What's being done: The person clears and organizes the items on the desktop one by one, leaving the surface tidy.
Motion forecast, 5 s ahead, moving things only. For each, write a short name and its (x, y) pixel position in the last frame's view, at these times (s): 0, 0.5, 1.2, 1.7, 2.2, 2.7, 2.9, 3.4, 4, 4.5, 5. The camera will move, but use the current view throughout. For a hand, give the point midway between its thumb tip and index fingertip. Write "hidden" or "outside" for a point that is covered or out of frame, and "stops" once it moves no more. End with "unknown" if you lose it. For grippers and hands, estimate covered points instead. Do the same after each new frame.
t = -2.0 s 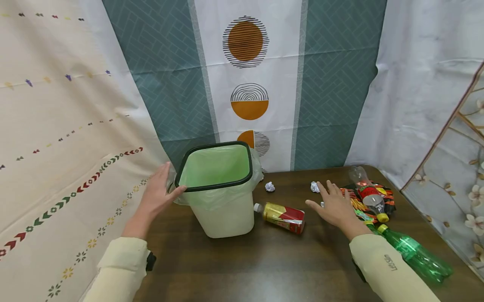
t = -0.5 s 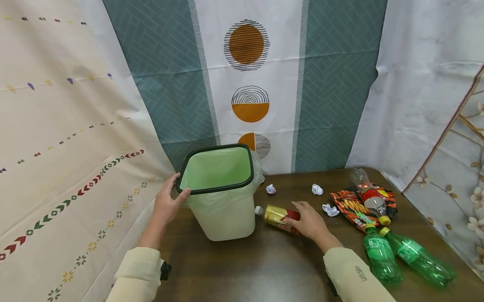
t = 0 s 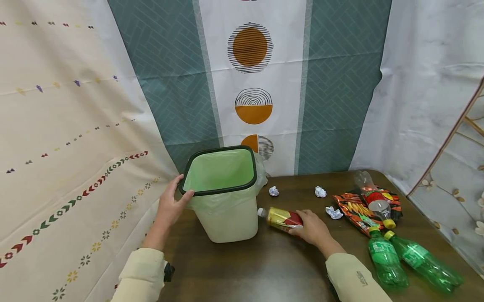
gold and red labeled drink bottle: (284, 220) (287, 218) (300, 199) (299, 174) (290, 156) (269, 137) (257, 133) (231, 135) (211, 158) hidden hidden
right hand: (291, 221) (296, 223) (308, 209) (305, 183) (296, 165) (275, 148) (264, 144) (238, 144) (224, 150) (235, 146) (262, 148)

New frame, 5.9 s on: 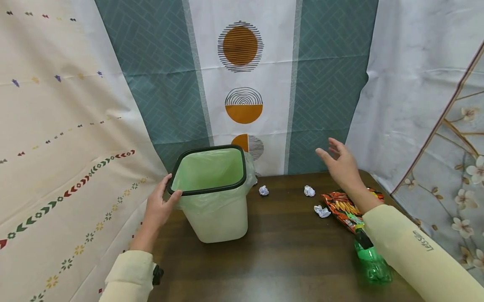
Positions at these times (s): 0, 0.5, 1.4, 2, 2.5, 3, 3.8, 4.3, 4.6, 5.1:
green soda bottle with yellow cap: (371, 261) (371, 261) (371, 261) (371, 261) (373, 260) (368, 258) (349, 244) (332, 212) (322, 196) (311, 174)
right hand: (322, 143) (359, 155) (368, 212) (373, 234) (378, 251) (370, 257) (354, 241) (337, 211) (327, 195) (313, 174)

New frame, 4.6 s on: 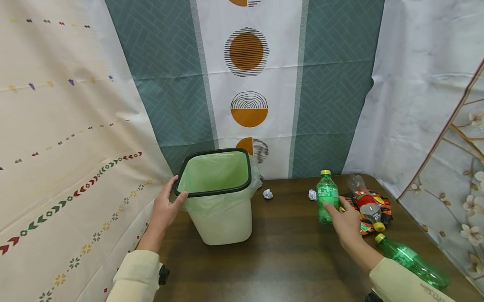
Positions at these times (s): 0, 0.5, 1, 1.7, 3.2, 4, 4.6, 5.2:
green soda bottle with yellow cap: (327, 197) (314, 175) (297, 160) (269, 141) (221, 173) hidden hidden hidden
right hand: (332, 199) (318, 177) (300, 163) (271, 144) (222, 146) (249, 140) (285, 140) (308, 146)

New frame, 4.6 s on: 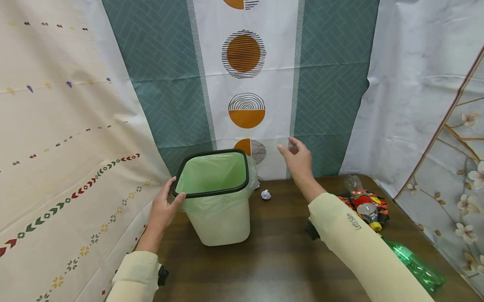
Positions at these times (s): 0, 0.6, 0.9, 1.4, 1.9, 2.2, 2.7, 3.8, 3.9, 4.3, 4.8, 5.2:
crumpled white paper ball: (323, 216) (323, 216) (323, 216) (323, 216) (323, 216) (323, 216) (320, 215) (318, 211) (319, 211) (319, 211) (317, 210) (314, 211)
right hand: (282, 141) (304, 147) (314, 152) (328, 173) (328, 194) (328, 202) (327, 208) (321, 213) (321, 213) stops

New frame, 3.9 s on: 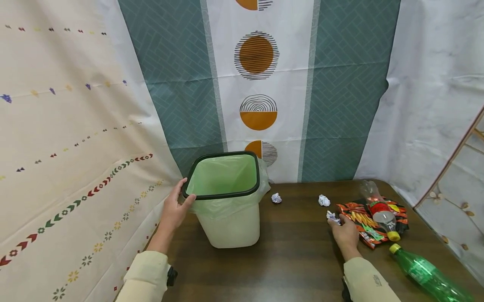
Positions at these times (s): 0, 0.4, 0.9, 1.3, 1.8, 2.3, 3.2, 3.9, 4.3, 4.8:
crumpled white paper ball: (333, 217) (332, 217) (330, 216) (327, 216) (325, 214) (318, 203) (283, 161) (253, 151) (239, 152) hidden
right hand: (334, 219) (334, 220) (332, 221) (331, 221) (328, 218) (320, 206) (285, 165) (255, 155) (241, 154) (239, 151)

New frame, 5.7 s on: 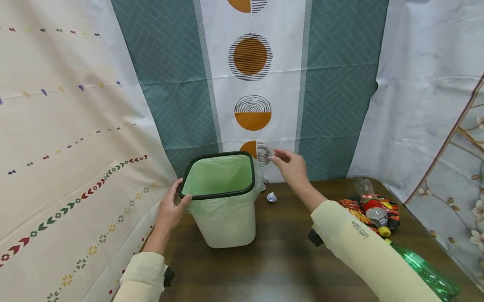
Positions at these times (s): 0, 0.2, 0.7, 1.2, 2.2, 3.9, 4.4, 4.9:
green soda bottle with yellow cap: (421, 268) (421, 268) (421, 268) (421, 268) (421, 268) hidden hidden (369, 217)
right hand: (271, 154) (282, 157) (314, 165) (352, 168) (385, 211) unknown

